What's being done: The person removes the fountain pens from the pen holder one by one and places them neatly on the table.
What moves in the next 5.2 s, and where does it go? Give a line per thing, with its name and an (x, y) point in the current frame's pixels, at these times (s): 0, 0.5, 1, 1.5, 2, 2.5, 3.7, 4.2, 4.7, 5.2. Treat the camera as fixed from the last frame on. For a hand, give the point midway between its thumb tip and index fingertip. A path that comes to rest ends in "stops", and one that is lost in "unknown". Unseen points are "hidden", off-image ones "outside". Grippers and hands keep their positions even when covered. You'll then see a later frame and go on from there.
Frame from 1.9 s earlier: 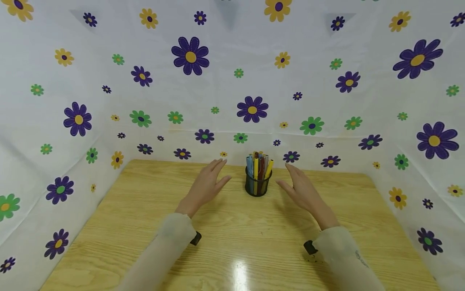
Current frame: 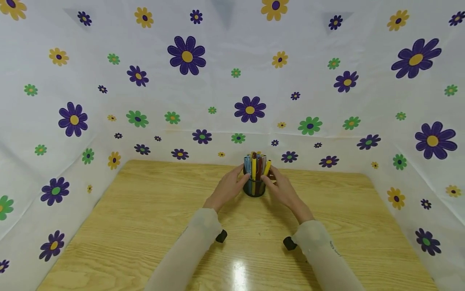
black mesh pen holder: (254, 184) (253, 186) (250, 190) (248, 192) (246, 194) (243, 197) (237, 202) (234, 205) (230, 207) (224, 210)
yellow fountain pen: (265, 172) (264, 174) (261, 178) (259, 179) (257, 181) (255, 184) (248, 189) (245, 192) (240, 194) (234, 197)
gray fountain pen: (263, 168) (262, 170) (259, 173) (256, 175) (255, 177) (253, 179) (245, 185) (242, 187) (238, 188) (231, 191)
left hand: (248, 168) (247, 169) (245, 171) (242, 173) (240, 175) unknown
right hand: (264, 169) (262, 172) (260, 175) (256, 176) (255, 178) (252, 181) (246, 187) (242, 189) (238, 192) (232, 195)

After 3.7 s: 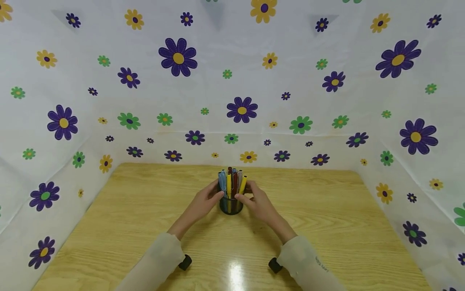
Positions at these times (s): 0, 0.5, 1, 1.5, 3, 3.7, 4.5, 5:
black mesh pen holder: (231, 202) (228, 205) (224, 207) (218, 210) (206, 219) stops
yellow fountain pen: (242, 188) (238, 191) (234, 194) (228, 197) (215, 205) stops
gray fountain pen: (239, 184) (236, 186) (232, 188) (225, 191) (213, 199) stops
left hand: (225, 182) (221, 185) (216, 187) (210, 189) (196, 197) stops
right hand: (240, 186) (236, 189) (232, 192) (225, 194) (213, 202) (212, 204) (214, 200) (214, 200)

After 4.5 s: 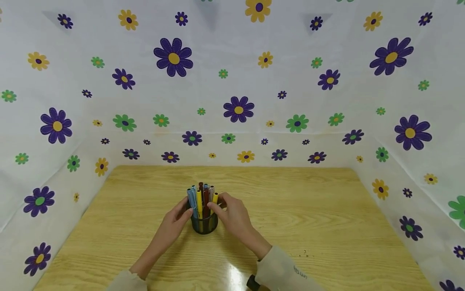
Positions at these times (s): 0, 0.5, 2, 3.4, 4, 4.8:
yellow fountain pen: (213, 207) (213, 207) (214, 203) (222, 192) (226, 190) (240, 183)
right hand: (213, 200) (213, 200) (216, 193) (228, 181) (234, 178) (246, 171)

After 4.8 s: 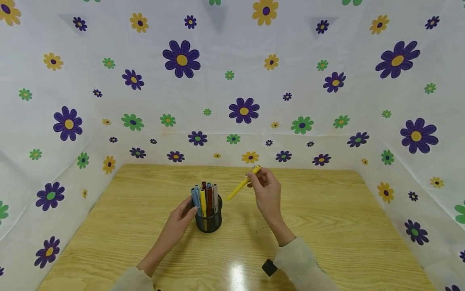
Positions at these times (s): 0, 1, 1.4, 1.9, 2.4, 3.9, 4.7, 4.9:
yellow fountain pen: (244, 183) (252, 188) (248, 195) (242, 203) (237, 210) (232, 220) stops
right hand: (250, 171) (257, 176) (251, 180) (245, 186) (239, 192) (234, 204) stops

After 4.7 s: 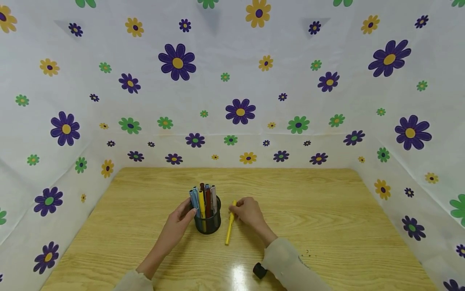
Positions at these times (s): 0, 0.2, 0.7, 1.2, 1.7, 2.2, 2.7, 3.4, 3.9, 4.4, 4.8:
right hand: (233, 208) (233, 208) (234, 209) (234, 202) (227, 194) (222, 190) (216, 189) (213, 190) (216, 193) stops

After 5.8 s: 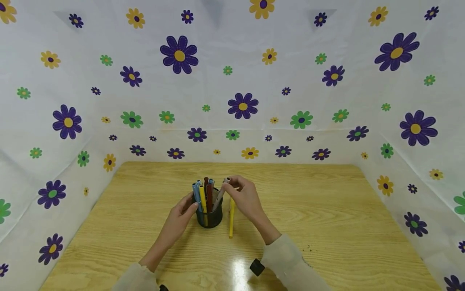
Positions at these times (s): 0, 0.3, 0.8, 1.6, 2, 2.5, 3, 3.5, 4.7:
gray fountain pen: (219, 196) (220, 195) (221, 194) (223, 192) (226, 191) (230, 188) (238, 184) (245, 186) (248, 202)
right hand: (225, 184) (226, 183) (227, 182) (232, 180) (234, 179) (240, 177) (250, 172) (252, 173) (253, 185)

